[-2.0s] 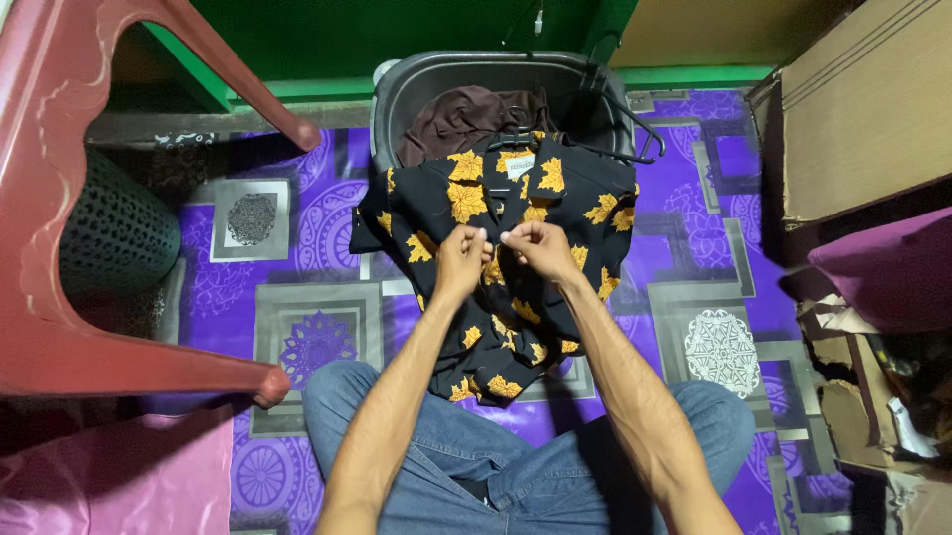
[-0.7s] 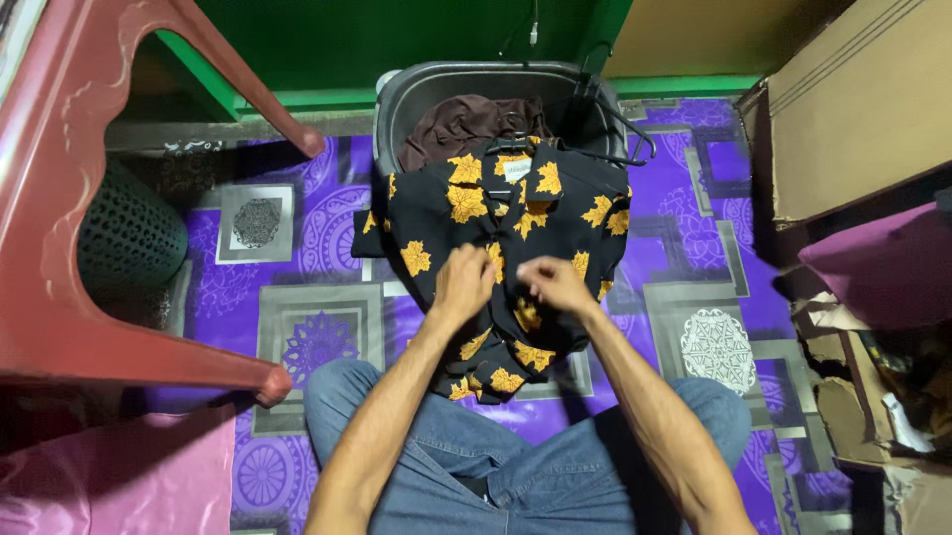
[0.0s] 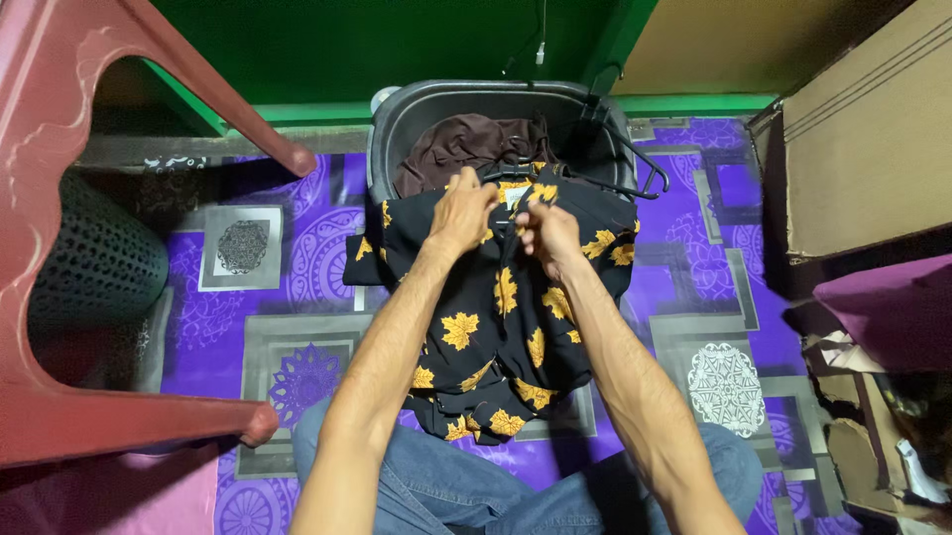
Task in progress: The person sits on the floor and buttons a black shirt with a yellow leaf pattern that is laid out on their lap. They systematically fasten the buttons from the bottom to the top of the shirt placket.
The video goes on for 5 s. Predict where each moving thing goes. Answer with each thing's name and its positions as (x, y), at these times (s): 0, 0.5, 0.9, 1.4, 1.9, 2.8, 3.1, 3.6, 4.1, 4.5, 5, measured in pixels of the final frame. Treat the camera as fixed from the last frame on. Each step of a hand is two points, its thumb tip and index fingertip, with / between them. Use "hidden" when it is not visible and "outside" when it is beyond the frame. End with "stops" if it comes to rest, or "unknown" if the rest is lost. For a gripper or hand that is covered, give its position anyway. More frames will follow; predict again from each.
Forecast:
left hand: (493, 205)/(493, 201) (508, 213)/(504, 215) (463, 214)/(487, 197) (478, 193)/(489, 189) (507, 199)/(507, 186) (487, 367)/(488, 353) (490, 380)/(484, 368) (467, 341)/(469, 333) (503, 323)/(484, 313) (500, 307)/(492, 304) (490, 320)/(489, 312)
right hand: (533, 202)/(527, 211) (545, 200)/(540, 207) (541, 214)/(566, 179) (526, 209)/(526, 199) (514, 212)/(525, 191) (509, 382)/(516, 366) (506, 370)/(530, 362) (481, 325)/(505, 313) (522, 321)/(525, 315) (530, 322)/(528, 325) (522, 320)/(523, 319)

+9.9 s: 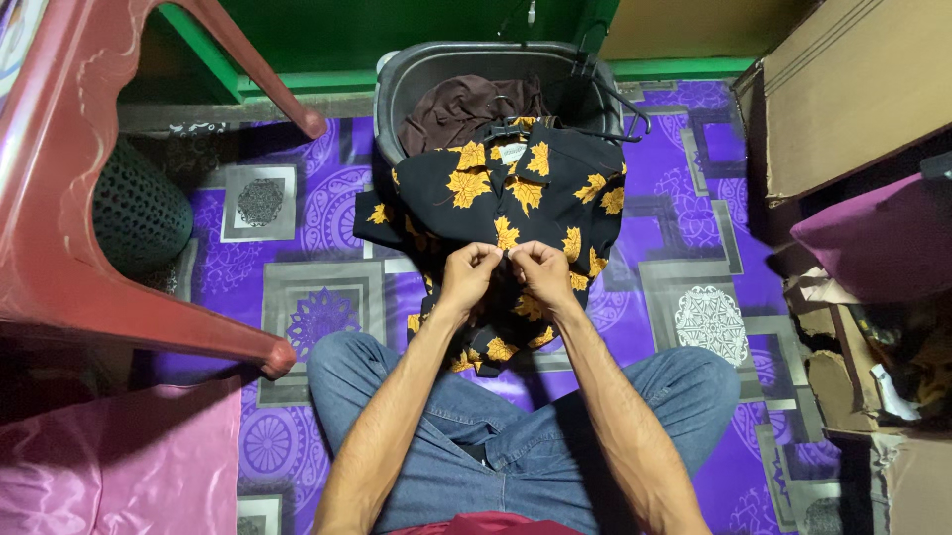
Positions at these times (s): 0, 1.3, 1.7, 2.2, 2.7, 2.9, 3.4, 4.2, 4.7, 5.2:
black shirt with yellow leaves: (504, 244) (497, 252) (493, 247) (499, 245) (500, 255) (497, 255) (501, 265) (500, 252) (508, 260) (502, 242)
black plastic clothes hanger: (507, 129) (508, 130) (517, 133) (496, 139) (469, 152) (484, 153) (527, 168) (577, 160) (582, 171) (518, 95)
left hand: (499, 252)/(501, 255) (443, 165)/(430, 161) (440, 160)/(432, 154) (472, 158)/(479, 136) (445, 172)/(451, 150) (463, 173)/(466, 156) (493, 188)/(491, 167) (462, 204)/(442, 177) (495, 198)/(496, 171) (455, 135)/(439, 124)
right hand: (513, 253)/(510, 257) (573, 164)/(580, 140) (579, 179)/(582, 164) (591, 176)/(591, 159) (635, 186)/(637, 183) (629, 166)/(638, 150) (555, 188)/(558, 164) (596, 177)/(601, 169) (595, 187)/(602, 182) (629, 165)/(630, 161)

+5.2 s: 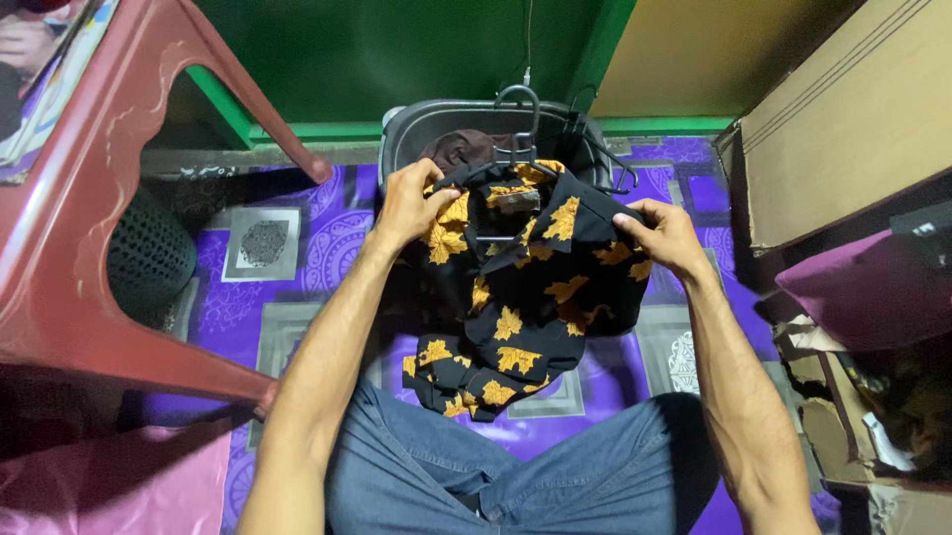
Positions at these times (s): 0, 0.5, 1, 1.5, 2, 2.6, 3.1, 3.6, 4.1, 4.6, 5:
black shirt with yellow leaves: (498, 290) (499, 270) (497, 275) (488, 283) (497, 283) (490, 293) (492, 287) (495, 282) (486, 286) stops
black plastic clothes hanger: (515, 155) (516, 130) (506, 168) (501, 179) stops
left hand: (455, 191)/(440, 180) (471, 151)/(458, 143) (458, 170)/(453, 161) (455, 268)/(450, 266) (473, 340)/(466, 333) (408, 320)/(403, 324) (480, 324)/(467, 314) (452, 311)/(446, 306) (456, 322)/(448, 320) (465, 327)/(455, 324) (494, 327)/(484, 322)
right hand: (618, 220)/(619, 215) (616, 190)/(625, 182) (595, 201)/(603, 191) (491, 312)/(496, 308) (535, 279)/(532, 279) (532, 303)/(529, 295) (526, 308)/(524, 300) (529, 312)/(533, 306) (505, 328)/(522, 316) (501, 313)/(500, 311) (503, 322)/(501, 313)

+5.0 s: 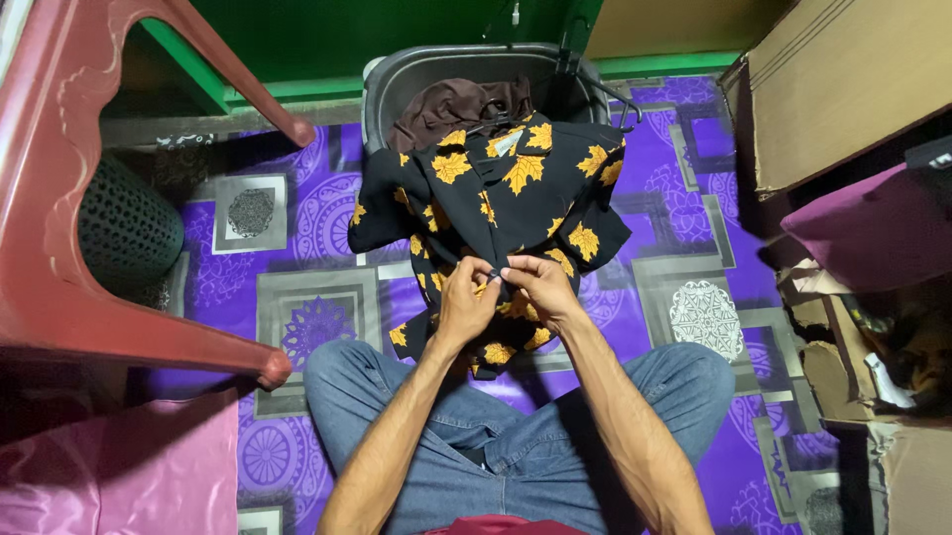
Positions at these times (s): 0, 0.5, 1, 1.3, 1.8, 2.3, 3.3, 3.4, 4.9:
right hand: (506, 273)/(504, 264) (510, 277)/(510, 260) (512, 279)/(512, 259) (512, 274)/(522, 241) (501, 277)/(513, 240) (506, 272)/(529, 240) (511, 271)/(522, 247) (511, 269)/(521, 248) (517, 267)/(528, 240)

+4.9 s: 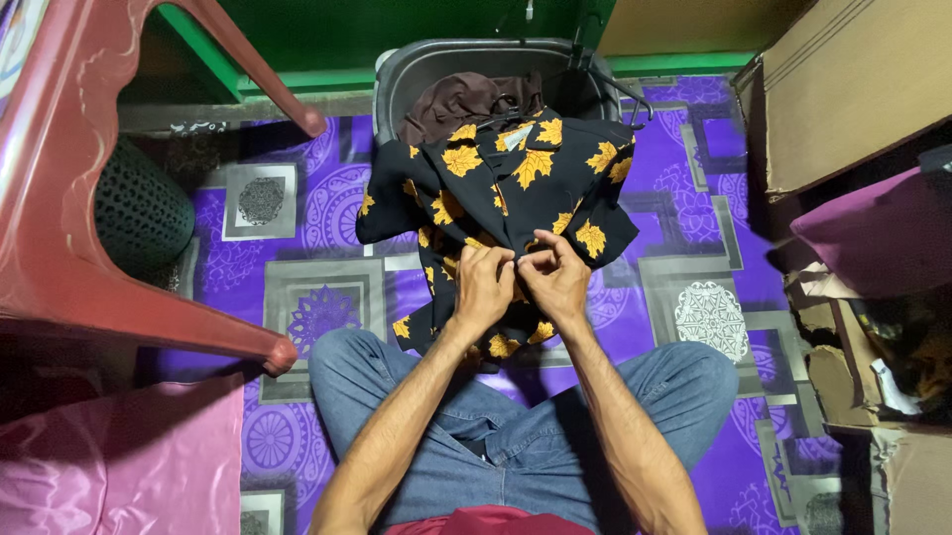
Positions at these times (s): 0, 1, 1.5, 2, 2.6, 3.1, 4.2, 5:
left hand: (510, 264)/(509, 257) (510, 245)/(510, 235) (514, 245)/(502, 241) (432, 218)/(422, 221) (462, 310)/(452, 293) (491, 269)/(485, 257) (476, 263)/(471, 260) (506, 257)/(499, 254)
right hand: (526, 260)/(538, 234) (513, 277)/(526, 260) (568, 191)/(569, 193) (617, 155)/(617, 155) (564, 262)/(570, 265) (555, 282)/(558, 280) (521, 262)/(519, 265) (522, 265)/(516, 262)

